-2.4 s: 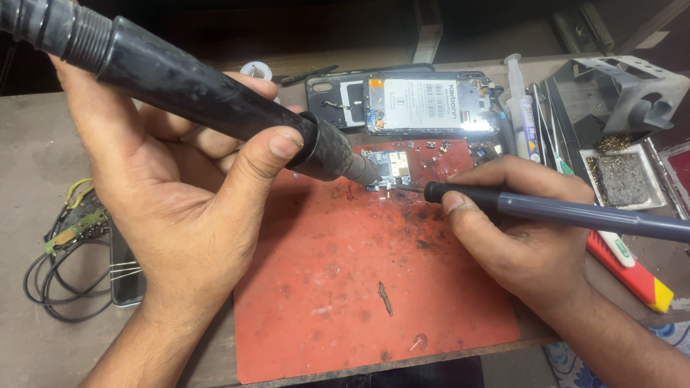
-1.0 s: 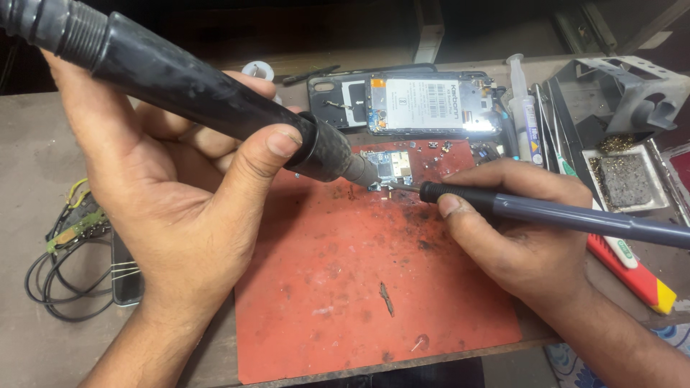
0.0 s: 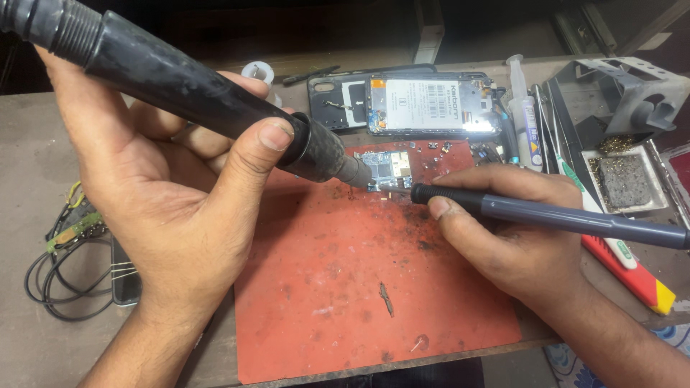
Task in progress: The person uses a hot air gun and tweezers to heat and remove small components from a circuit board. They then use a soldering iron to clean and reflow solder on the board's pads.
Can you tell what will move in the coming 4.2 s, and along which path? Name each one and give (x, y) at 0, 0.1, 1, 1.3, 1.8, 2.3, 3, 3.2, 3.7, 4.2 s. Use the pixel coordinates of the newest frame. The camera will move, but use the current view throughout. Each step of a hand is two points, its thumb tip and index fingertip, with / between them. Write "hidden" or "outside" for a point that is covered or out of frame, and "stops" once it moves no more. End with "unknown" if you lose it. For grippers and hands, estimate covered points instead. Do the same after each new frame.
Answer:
blue-grey soldering iron: (534, 213) (534, 213) (534, 214) (534, 213) (533, 215) (551, 208) (541, 210) stops
right hand: (443, 206)/(440, 189) (443, 206)/(440, 189) (442, 204)/(440, 189) (442, 204)/(440, 189) (443, 205)/(441, 190) (465, 191)/(458, 183) (451, 197)/(447, 187) (451, 197)/(447, 187) (449, 200)/(445, 190) (445, 199)/(443, 189)

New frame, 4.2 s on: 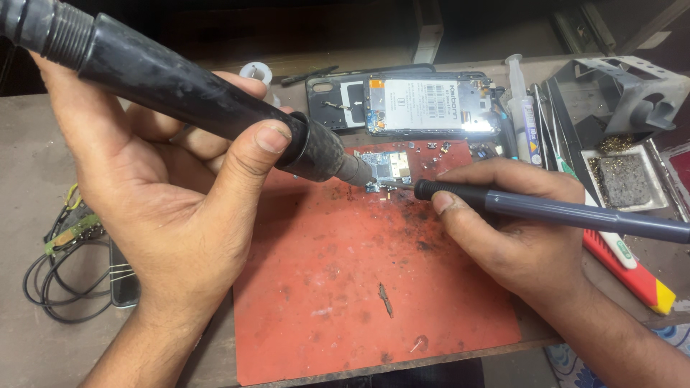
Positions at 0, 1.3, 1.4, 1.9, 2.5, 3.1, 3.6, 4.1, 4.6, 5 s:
blue-grey soldering iron: (536, 209) (541, 209) (542, 209) (543, 217) (542, 218) (541, 217) (536, 215) (537, 213) (533, 213) (554, 207)
right hand: (444, 198)/(442, 188) (450, 199)/(449, 188) (452, 195)/(449, 185) (452, 201)/(452, 187) (451, 204)/(448, 188) (451, 200)/(448, 187) (448, 202)/(443, 190) (447, 201)/(443, 188) (443, 200)/(439, 187) (470, 185)/(467, 163)

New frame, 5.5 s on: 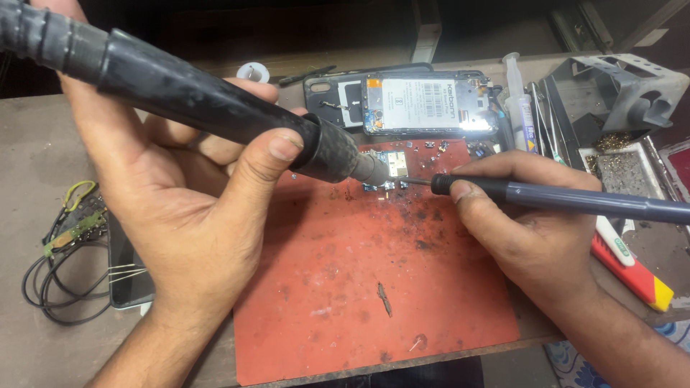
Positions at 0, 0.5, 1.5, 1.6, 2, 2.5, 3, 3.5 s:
black hot air gun: (202, 102) (212, 105) (212, 103) (212, 102) (213, 104) (224, 100) (233, 110) (232, 108)
left hand: (287, 129)/(69, 28) (296, 128)/(78, 22) (293, 128)/(82, 25) (292, 130)/(84, 27) (295, 128)/(89, 25) (302, 126)/(82, 17) (301, 137)/(93, 23) (291, 138)/(92, 20)

